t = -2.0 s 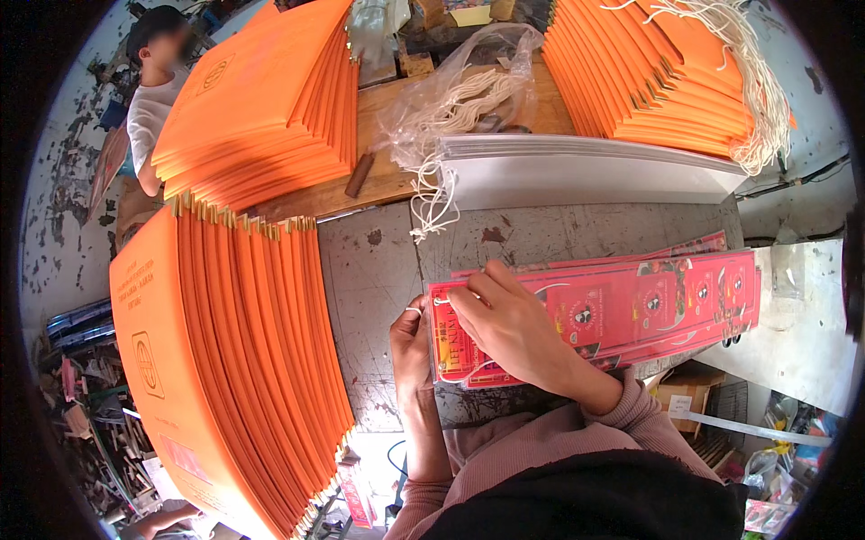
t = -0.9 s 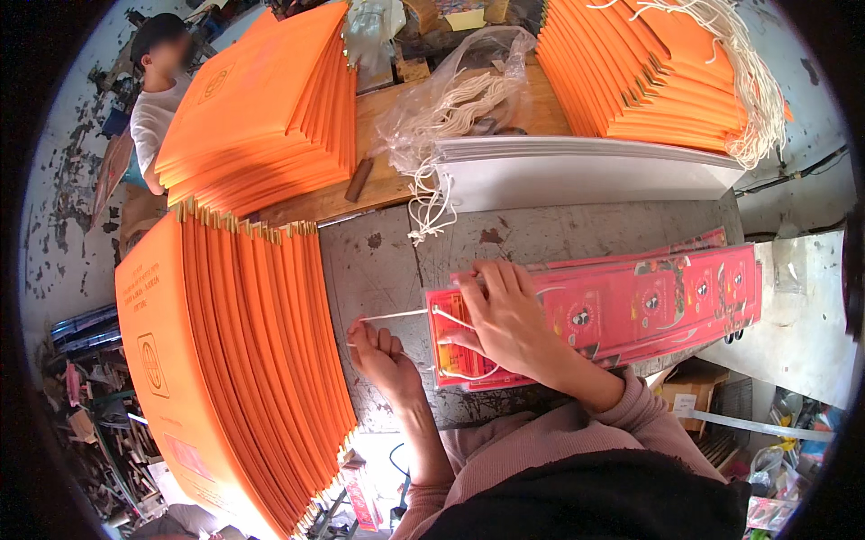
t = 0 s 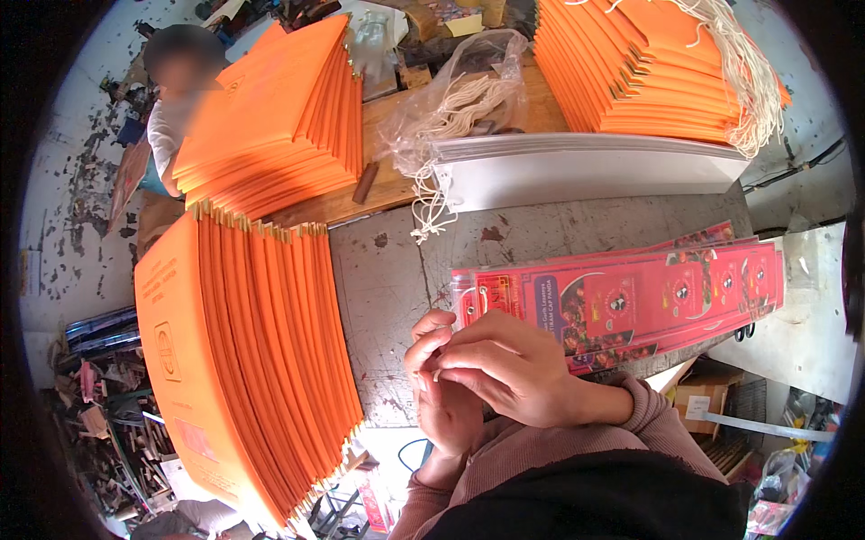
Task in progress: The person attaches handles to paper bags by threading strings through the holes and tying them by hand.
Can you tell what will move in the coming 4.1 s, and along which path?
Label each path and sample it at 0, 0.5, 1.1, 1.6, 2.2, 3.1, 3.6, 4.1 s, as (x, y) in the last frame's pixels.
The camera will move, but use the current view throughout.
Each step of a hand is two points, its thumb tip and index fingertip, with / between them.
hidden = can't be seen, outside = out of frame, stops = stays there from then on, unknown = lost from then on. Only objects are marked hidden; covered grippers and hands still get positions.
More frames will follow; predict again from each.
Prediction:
long red printed card with white back: (627, 302) (627, 302) (627, 302) (627, 302) (627, 302) (647, 304) (613, 197) (585, 186)
white string: (438, 364) (453, 331) (450, 342) (463, 330) (463, 327) (480, 332) (402, 202) (421, 210)
left hand: (410, 386)/(438, 331) (401, 410)/(429, 341) (431, 355)/(432, 352) (440, 346)/(443, 339) (457, 340)/(446, 333) (414, 351)/(387, 344) (339, 216)/(333, 205) (431, 268)/(404, 241)
right hand: (448, 377)/(443, 359) (457, 371)/(463, 354) (450, 356)/(454, 341) (462, 348)/(464, 328) (471, 338)/(459, 325) (557, 359)/(544, 303) (645, 195)/(646, 187) (634, 191)/(622, 168)

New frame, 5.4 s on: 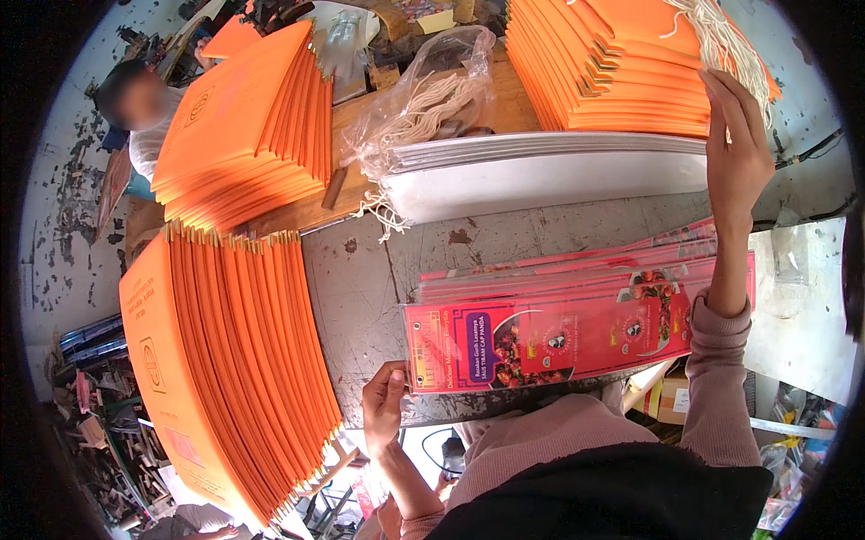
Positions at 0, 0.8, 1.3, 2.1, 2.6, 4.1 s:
long red printed card with white back: (581, 337) (581, 335) (579, 334) (578, 335) (577, 328) (592, 320)
white string: hidden (488, 308) (502, 297) (531, 327) (484, 367) (393, 336)
left hand: (398, 370)/(413, 366) (407, 377)/(414, 367) (412, 380)/(415, 367) (367, 355)/(369, 355) (402, 334)/(401, 319) (317, 365)/(330, 365)
right hand: (713, 99)/(704, 71) (436, 389)/(430, 377) (427, 391)/(426, 378) (491, 397)/(491, 381) (506, 293)/(492, 305) (472, 364)/(470, 304)

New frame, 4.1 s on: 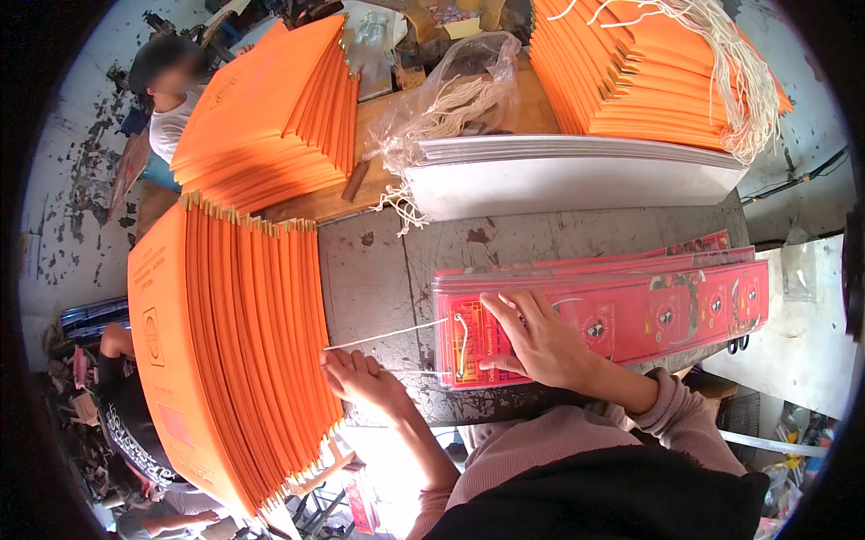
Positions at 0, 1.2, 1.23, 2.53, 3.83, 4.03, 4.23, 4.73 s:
long red printed card with white back: (608, 321) (608, 326) (608, 326) (608, 326) (608, 326) (608, 326) (616, 320) (606, 233)
white string: (406, 331) (444, 356) (444, 356) (436, 363) (422, 365) (416, 372) (411, 373) (372, 238)
left hand: (325, 354)/(339, 356) (401, 455)/(452, 377) (403, 458)/(450, 376) (425, 385)/(430, 377) (424, 370)/(408, 359) (409, 375)/(398, 378) (385, 389)/(370, 389) (305, 249)/(313, 249)
right hand: (485, 362)/(488, 300) (450, 436)/(444, 415) (451, 436)/(443, 416) (435, 380)/(439, 367) (440, 366)/(432, 350) (438, 375)/(433, 354) (477, 387)/(461, 348) (670, 239)/(672, 223)

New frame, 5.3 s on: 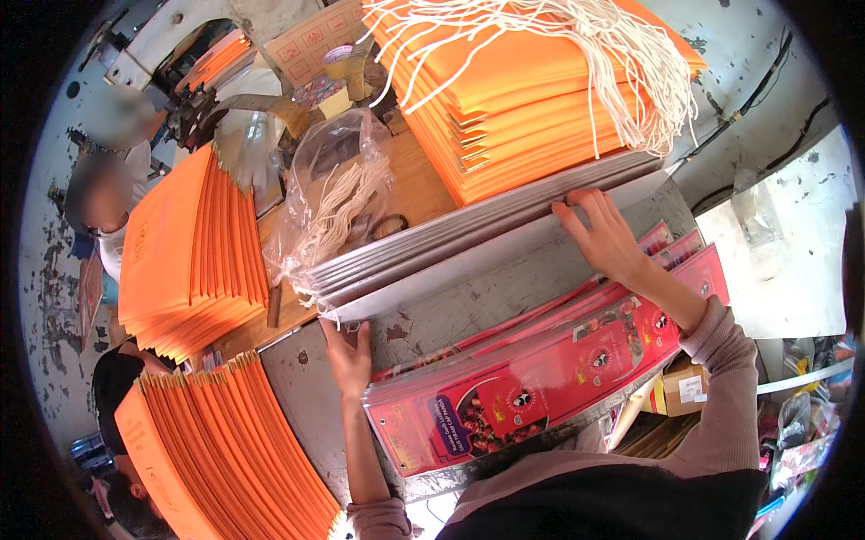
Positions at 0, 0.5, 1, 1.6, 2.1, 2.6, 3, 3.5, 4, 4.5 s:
long red printed card with white back: (557, 378) (557, 378) (557, 378) (538, 379) (535, 387) (532, 390) (533, 393) (526, 398) (525, 395) (519, 397)
white string: hidden hidden (625, 118) (504, 321) (478, 381) (478, 388) (479, 381) (455, 431) (409, 486) (416, 483)
left hand: (364, 326)/(324, 300) (362, 326)/(331, 301) (338, 423)/(323, 412) (410, 455)/(377, 449) (377, 463)/(388, 452) (393, 467)/(389, 452) (397, 468)/(388, 456) (353, 440)/(357, 438) (367, 422)/(368, 410) (374, 421)/(376, 413)
right hand: (577, 232)/(557, 205) (584, 218)/(589, 194) (623, 169)/(604, 140) (443, 472)/(413, 468) (416, 476)/(391, 465) (409, 486)/(398, 469) (404, 481)/(399, 474) (517, 382)/(500, 393) (381, 435)/(374, 419) (393, 439)/(366, 422)

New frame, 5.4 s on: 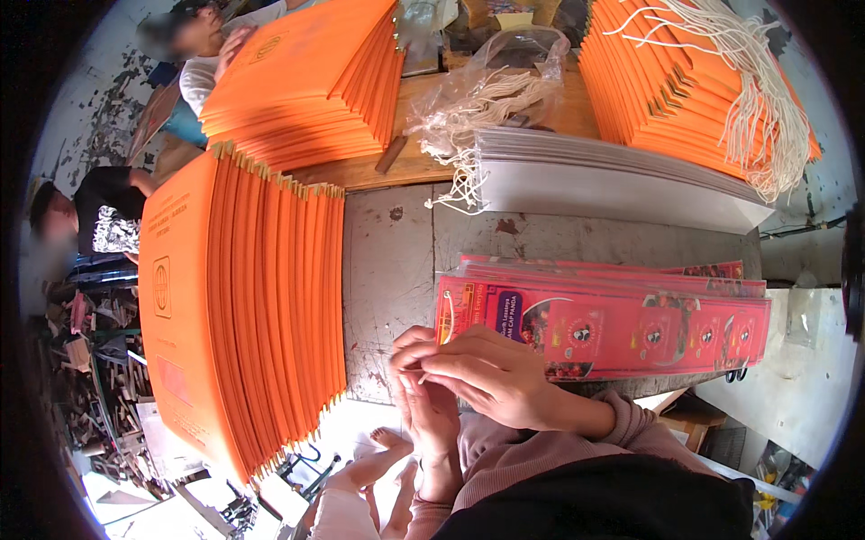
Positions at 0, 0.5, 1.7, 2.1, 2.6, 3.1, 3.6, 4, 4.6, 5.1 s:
long red printed card with white back: (608, 333) (608, 333) (608, 333) (608, 333) (608, 333) (608, 333) (621, 333) (624, 306) (633, 203) (625, 203)
white string: (424, 373) (422, 361) (431, 332) (432, 325) (434, 326) (426, 323) (403, 307) (379, 270) (456, 229) (456, 229)
left hand: (398, 376)/(425, 342) (361, 409)/(420, 366) (423, 329)/(432, 327) (430, 324)/(413, 306) (430, 329)/(424, 325) (429, 326)/(419, 309) (378, 319)/(367, 318) (316, 286)/(314, 288) (467, 225)/(450, 179) (433, 289)/(425, 274)
right hand: (434, 379)/(430, 362) (436, 375)/(437, 360) (438, 337)/(439, 321) (443, 328)/(441, 322) (444, 335)/(441, 326) (443, 324)/(452, 303) (450, 368)/(445, 322) (649, 325)/(660, 294) (646, 195)/(651, 182) (720, 153)/(732, 149)

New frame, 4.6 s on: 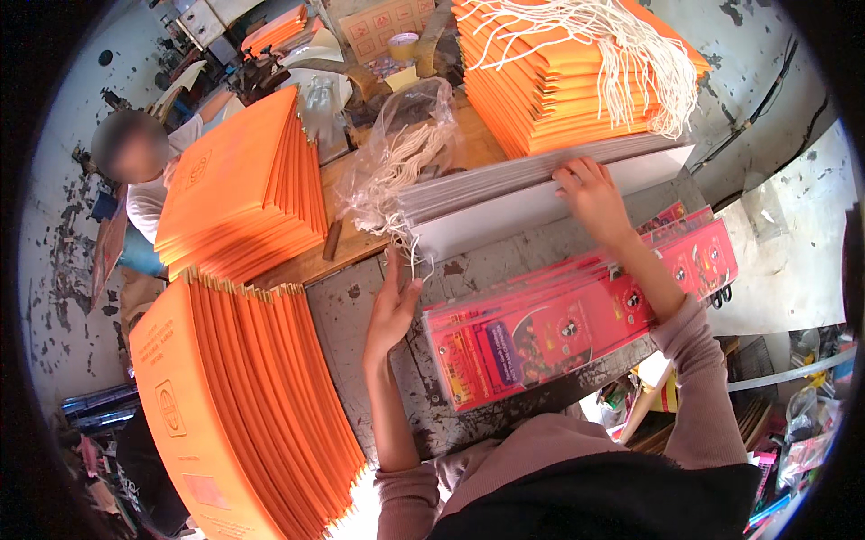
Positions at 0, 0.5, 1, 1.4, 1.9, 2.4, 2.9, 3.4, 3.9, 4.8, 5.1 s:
long red printed card with white back: (588, 321) (588, 321) (582, 323) (571, 328) (570, 329) (570, 330) (572, 329) (569, 325) stops
white string: hidden hidden (531, 219) (512, 309) (510, 307) (510, 307) (512, 305) (495, 382) (504, 348) (438, 320) (436, 320)
left hand: (416, 282)/(389, 248) (408, 347)/(395, 337) (460, 394)/(436, 388) (422, 396)/(436, 393) (441, 407)/(436, 388) (447, 409)/(440, 389) (447, 409)/(441, 391) (400, 390)/(403, 388) (398, 363)/(397, 360) (416, 356)/(420, 341) (420, 358)/(422, 344)
right hand: (561, 191)/(560, 178) (605, 123)/(612, 114) (497, 362)/(498, 354) (472, 410)/(445, 398) (463, 415)/(456, 399) (460, 418)/(452, 402) (453, 421)/(446, 406) (482, 396)/(491, 388) (606, 229)/(600, 261) (441, 365)/(424, 344) (435, 365)/(421, 344)

